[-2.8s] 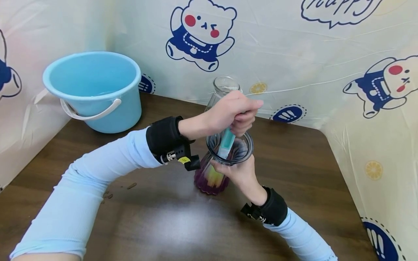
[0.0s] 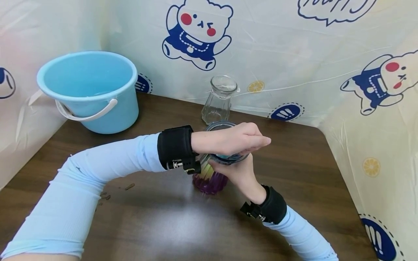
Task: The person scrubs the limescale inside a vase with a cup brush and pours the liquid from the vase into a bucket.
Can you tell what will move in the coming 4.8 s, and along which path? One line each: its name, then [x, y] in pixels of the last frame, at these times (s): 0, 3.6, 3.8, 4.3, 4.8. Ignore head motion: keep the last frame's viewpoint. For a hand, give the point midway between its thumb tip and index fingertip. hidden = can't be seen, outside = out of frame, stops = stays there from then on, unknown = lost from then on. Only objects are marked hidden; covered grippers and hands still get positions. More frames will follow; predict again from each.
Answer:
yellow sponge cup brush with teal handle: [217, 159] [148, 115] [130, 130] [110, 160] [109, 171]
left hand: [250, 144] [211, 75] [191, 91] [163, 118] [154, 130]

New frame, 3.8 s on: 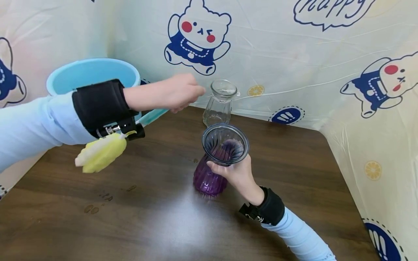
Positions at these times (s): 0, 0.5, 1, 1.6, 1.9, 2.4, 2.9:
yellow sponge cup brush with teal handle: [131, 130] [113, 160] [112, 171] [116, 170] stops
left hand: [189, 94] [164, 120] [155, 132] [155, 138] [154, 140] [160, 131] unknown

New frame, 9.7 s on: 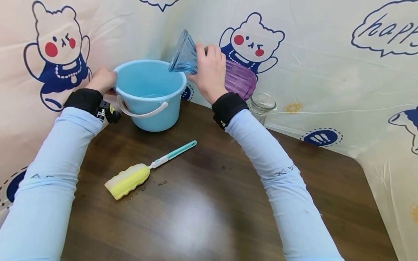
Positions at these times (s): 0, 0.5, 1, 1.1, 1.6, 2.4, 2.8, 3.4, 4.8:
purple and blue glass vase: [216, 67] [217, 85] [223, 97] [224, 99] [230, 107] [254, 126] [272, 140] [316, 161] hidden
left hand: [107, 73] [107, 73] [122, 58] [133, 56] [206, 90] [245, 116] [264, 130] [306, 154] unknown
right hand: [185, 58] [201, 70] [212, 78] [214, 80] [223, 89] [249, 108] [268, 124] [313, 146] unknown

